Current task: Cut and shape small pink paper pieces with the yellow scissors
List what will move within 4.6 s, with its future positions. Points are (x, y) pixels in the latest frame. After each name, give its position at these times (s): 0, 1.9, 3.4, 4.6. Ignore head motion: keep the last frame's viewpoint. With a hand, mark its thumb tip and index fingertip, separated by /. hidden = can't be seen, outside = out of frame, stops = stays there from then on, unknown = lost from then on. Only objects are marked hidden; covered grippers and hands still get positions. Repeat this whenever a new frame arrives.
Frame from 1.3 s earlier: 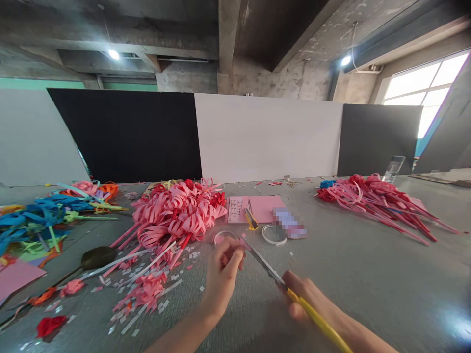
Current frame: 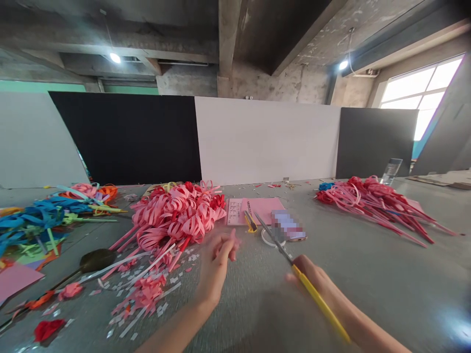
small pink paper piece: (233, 236) (246, 270) (251, 265) (250, 271)
left hand: (236, 240)/(237, 249) (248, 266)/(246, 266) (249, 267)/(248, 259) (248, 264)/(250, 264)
right hand: (285, 275)/(296, 277) (247, 298)/(233, 297) (257, 266)/(260, 258) (253, 270)/(254, 269)

